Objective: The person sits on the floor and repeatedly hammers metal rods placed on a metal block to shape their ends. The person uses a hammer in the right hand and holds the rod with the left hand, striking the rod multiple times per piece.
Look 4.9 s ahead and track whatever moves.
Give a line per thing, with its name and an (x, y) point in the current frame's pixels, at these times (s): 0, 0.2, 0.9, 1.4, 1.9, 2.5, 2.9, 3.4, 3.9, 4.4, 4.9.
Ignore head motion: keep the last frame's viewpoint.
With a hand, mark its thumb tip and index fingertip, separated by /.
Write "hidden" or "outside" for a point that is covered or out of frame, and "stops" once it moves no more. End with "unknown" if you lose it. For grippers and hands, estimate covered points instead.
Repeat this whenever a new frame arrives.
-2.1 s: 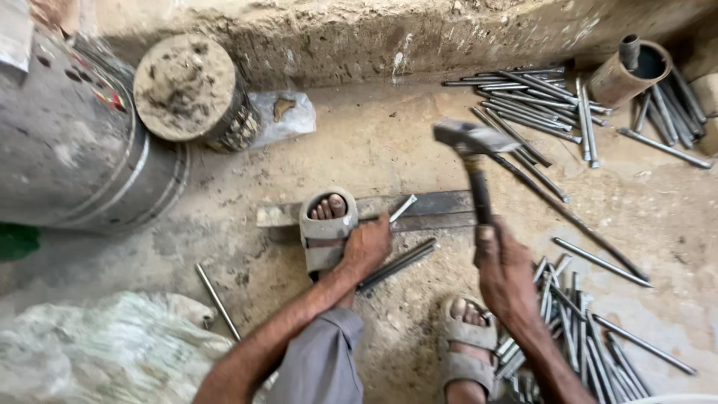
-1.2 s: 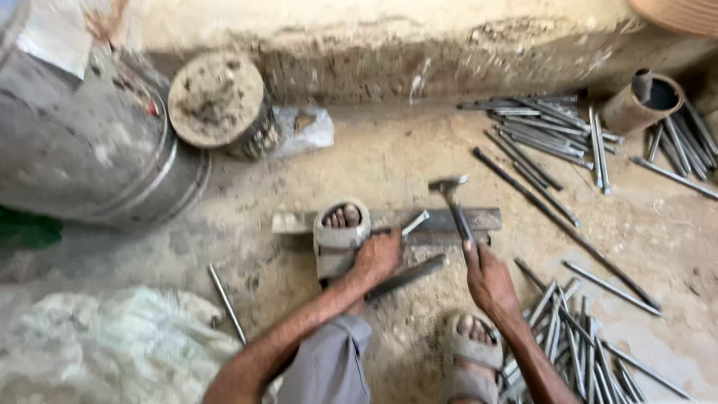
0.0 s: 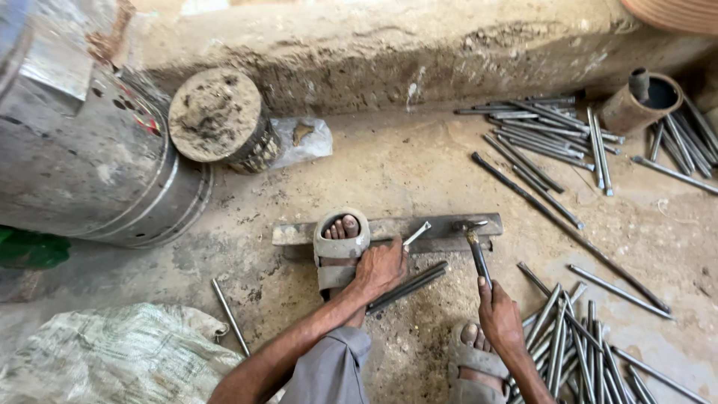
hammer with dark handle: (478, 257) (476, 258) (468, 255) (464, 235) (470, 239) (487, 244) (455, 251) (515, 239) (499, 238) (500, 254) (570, 262)
short steel rod: (411, 239) (412, 244) (408, 236) (408, 236) (408, 235) (413, 237) (412, 234) (411, 235) (411, 235) (411, 234) (520, 315)
left hand: (404, 252)/(395, 247) (402, 257)/(397, 248) (394, 255)/(390, 246) (391, 256)/(389, 248) (392, 255)/(390, 246) (403, 256)/(398, 236) (398, 254)/(394, 235) (397, 251)/(393, 245) (398, 252)/(393, 244) (399, 253)/(394, 239) (525, 323)/(500, 330)
right hand: (483, 278)/(486, 288) (482, 283)/(492, 284) (479, 283)/(487, 282) (482, 272)/(480, 269) (484, 275)/(480, 271) (496, 280)/(489, 287) (467, 277)/(471, 279) (496, 269)/(479, 274) (496, 272)/(487, 270) (503, 290)/(492, 301) (564, 301)/(547, 318)

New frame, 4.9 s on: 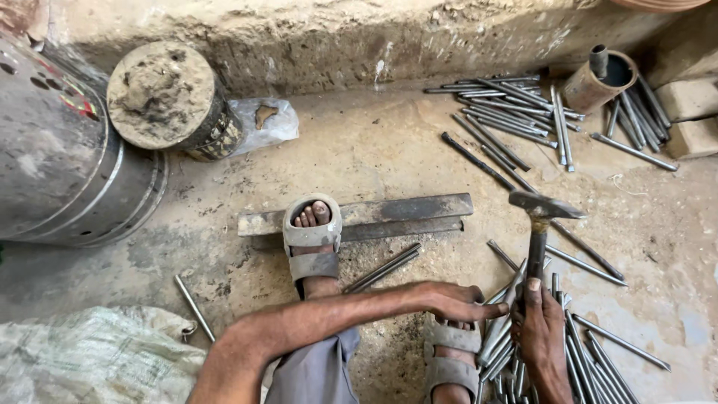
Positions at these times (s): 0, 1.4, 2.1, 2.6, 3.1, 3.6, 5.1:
hammer with dark handle: (537, 245) (480, 256) (451, 230) (436, 230) (443, 238) (475, 226) (442, 221)
short steel rod: (383, 267) (402, 241) (385, 231) (384, 230) (384, 228) (384, 228) (379, 225)
left hand: (497, 306)/(474, 315) (377, 258)/(377, 250) (363, 253)/(361, 239) (362, 253)/(360, 245) (361, 249)/(359, 241) (361, 252)/(358, 243) (361, 242)/(356, 241)
right hand: (533, 283)/(518, 300) (483, 292)/(474, 310) (461, 261)/(464, 257) (446, 254)/(451, 255) (444, 260)/(442, 264) (467, 256)/(462, 249) (450, 256)/(449, 259)

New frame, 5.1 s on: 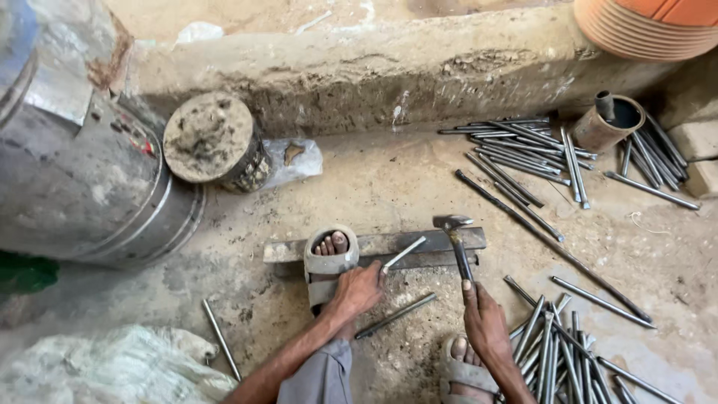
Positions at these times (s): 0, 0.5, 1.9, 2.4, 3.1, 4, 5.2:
hammer with dark handle: (460, 254) (468, 272) (519, 246) (482, 236) (456, 267) stops
short steel rod: (398, 256) (399, 262) (400, 259) (400, 258) (401, 256) (405, 254) (415, 275)
left hand: (381, 273)/(376, 271) (384, 278)/(373, 257) (385, 272)/(382, 267) (382, 273)/(380, 264) (382, 272)/(381, 263) (387, 270)/(381, 269) (396, 287)/(392, 288)
right hand: (468, 289)/(469, 293) (476, 301)/(476, 309) (504, 287)/(488, 296) (487, 278)/(481, 283) (464, 286)/(467, 290) (460, 293)/(461, 307) (459, 295)/(455, 309)

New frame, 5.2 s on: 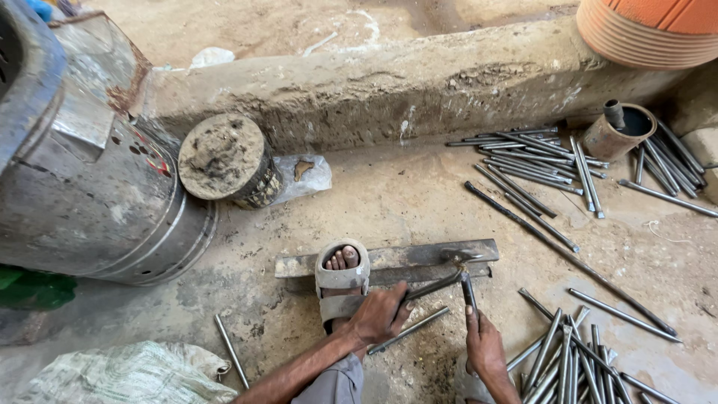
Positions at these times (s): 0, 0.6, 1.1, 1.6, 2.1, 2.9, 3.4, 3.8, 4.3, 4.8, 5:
short steel rod: (426, 290) (428, 287) (411, 257) (410, 270) stops
left hand: (408, 302)/(403, 303) (408, 305)/(400, 289) (393, 282)/(388, 277) (394, 288)/(387, 278) (393, 285)/(389, 284) (395, 286)/(390, 280) (393, 291)/(389, 280) (397, 287)/(389, 282) (396, 289)/(388, 280) (396, 291)/(388, 286) (396, 291)/(387, 286)
right hand: (472, 309)/(468, 324) (474, 313)/(467, 332) (473, 313)/(464, 329) (471, 312)/(464, 330) (479, 320)/(477, 327) (469, 311)/(474, 311) stops

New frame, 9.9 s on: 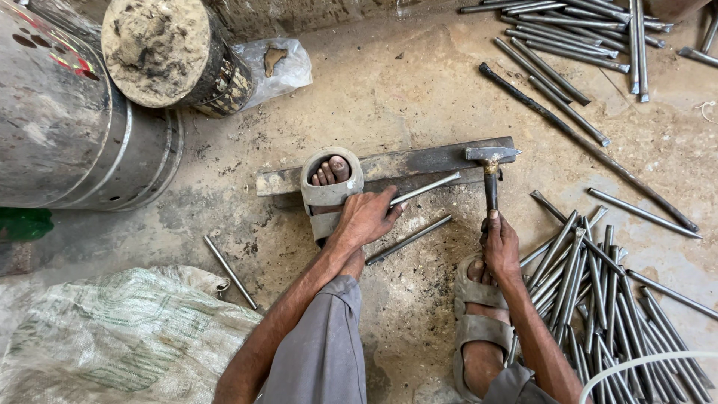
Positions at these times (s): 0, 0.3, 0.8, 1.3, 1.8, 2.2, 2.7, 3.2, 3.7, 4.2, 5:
short steel rod: (420, 192) (421, 193) (421, 194) (420, 195) (419, 196) (418, 199) (418, 200) (418, 199) (417, 178) stops
left hand: (400, 206)/(393, 193) (400, 207)/(394, 193) (400, 209)/(393, 196) (400, 211)/(393, 199) (401, 212)/(393, 196) (397, 215)/(391, 199) (396, 216)/(389, 202) (396, 215)/(390, 201) (392, 196)/(386, 191) (390, 195)/(388, 183) (389, 196)/(394, 178)
right hand: (494, 214)/(483, 228) (494, 216)/(482, 229) (494, 216)/(483, 230) (494, 217)/(483, 232) (495, 218)/(483, 232) (495, 221)/(483, 234) (494, 222)/(483, 237) (493, 222)/(481, 237) (494, 230)/(488, 245) (494, 221)/(494, 225) (493, 200)/(497, 210)

